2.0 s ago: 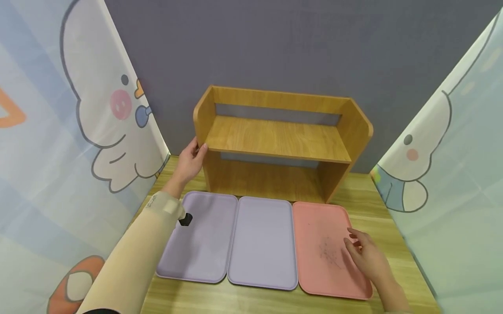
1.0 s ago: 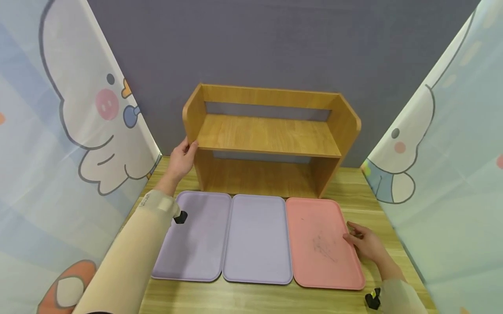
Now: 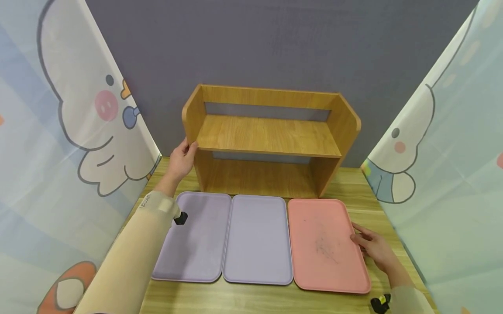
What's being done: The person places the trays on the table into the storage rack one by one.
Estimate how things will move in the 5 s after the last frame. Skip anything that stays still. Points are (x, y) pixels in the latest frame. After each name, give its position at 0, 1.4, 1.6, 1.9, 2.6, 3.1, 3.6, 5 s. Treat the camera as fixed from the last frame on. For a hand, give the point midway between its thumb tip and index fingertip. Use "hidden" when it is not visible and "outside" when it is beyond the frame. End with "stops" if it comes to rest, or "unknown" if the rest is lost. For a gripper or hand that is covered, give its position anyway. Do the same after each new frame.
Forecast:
pink tray: (327, 242) (323, 228) (320, 223) (315, 210) (293, 172) (286, 159) (285, 154) (290, 152)
right hand: (356, 233) (363, 215) (360, 208) (355, 195) (330, 161) (321, 149) (319, 143) (326, 149)

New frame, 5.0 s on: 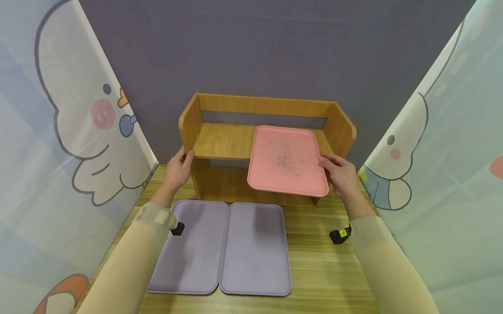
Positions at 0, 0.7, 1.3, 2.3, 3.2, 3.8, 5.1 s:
pink tray: (287, 159) (287, 158) (288, 158) (299, 152) (303, 148) stops
right hand: (323, 155) (334, 183) (290, 196) (306, 186) (311, 178) (312, 175) (297, 222)

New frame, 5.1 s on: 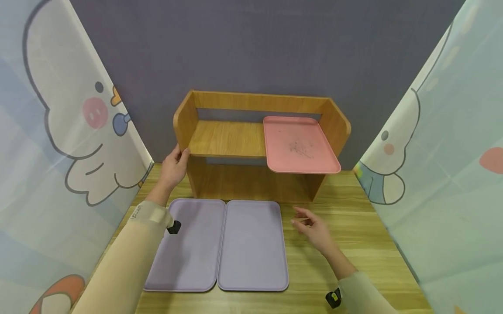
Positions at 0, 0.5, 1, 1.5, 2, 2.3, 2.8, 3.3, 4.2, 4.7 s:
lavender tray: (253, 243) (253, 243) (254, 244) (257, 243) (259, 245) (259, 247) (250, 247) (240, 240) (232, 169) (232, 152)
right hand: (294, 218) (286, 232) (280, 233) (285, 231) (288, 230) (288, 230) (284, 225) (279, 211) (271, 151) (268, 135)

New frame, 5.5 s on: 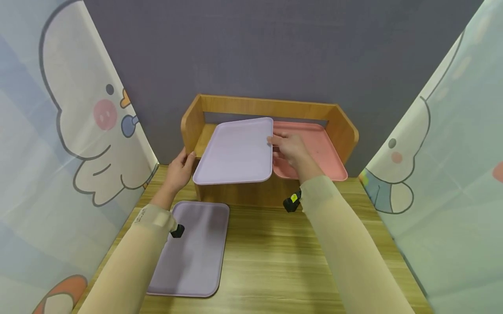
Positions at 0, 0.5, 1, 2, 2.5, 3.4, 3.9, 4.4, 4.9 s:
lavender tray: (239, 151) (234, 149) (233, 152) (233, 152) (233, 152) (233, 147) (231, 145) stops
right hand: (268, 133) (263, 138) (261, 137) (250, 183) (234, 194) (233, 180) (230, 178) (231, 180) (234, 206)

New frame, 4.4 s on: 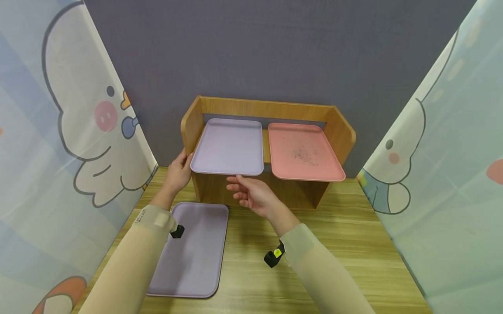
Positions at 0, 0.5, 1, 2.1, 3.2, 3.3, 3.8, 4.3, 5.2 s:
lavender tray: (190, 248) (190, 248) (190, 248) (193, 246) (212, 246) (214, 246) (231, 240) (242, 232) (260, 210)
right hand: (230, 180) (234, 206) (236, 230) (220, 243) (241, 235) (245, 235) (263, 239) (276, 241) (284, 237)

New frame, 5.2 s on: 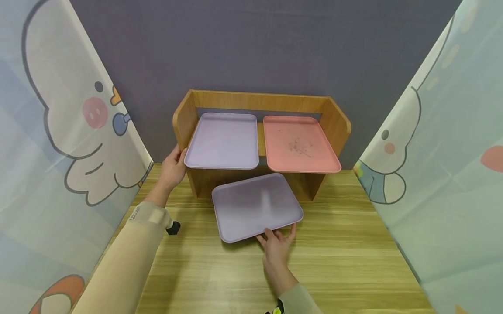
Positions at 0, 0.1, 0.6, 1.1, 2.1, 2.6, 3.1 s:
lavender tray: (255, 205) (257, 204) (261, 198) (258, 195) (255, 186) stops
right hand: (281, 230) (282, 229) (282, 220) (275, 218) (262, 213) (262, 208) (261, 207)

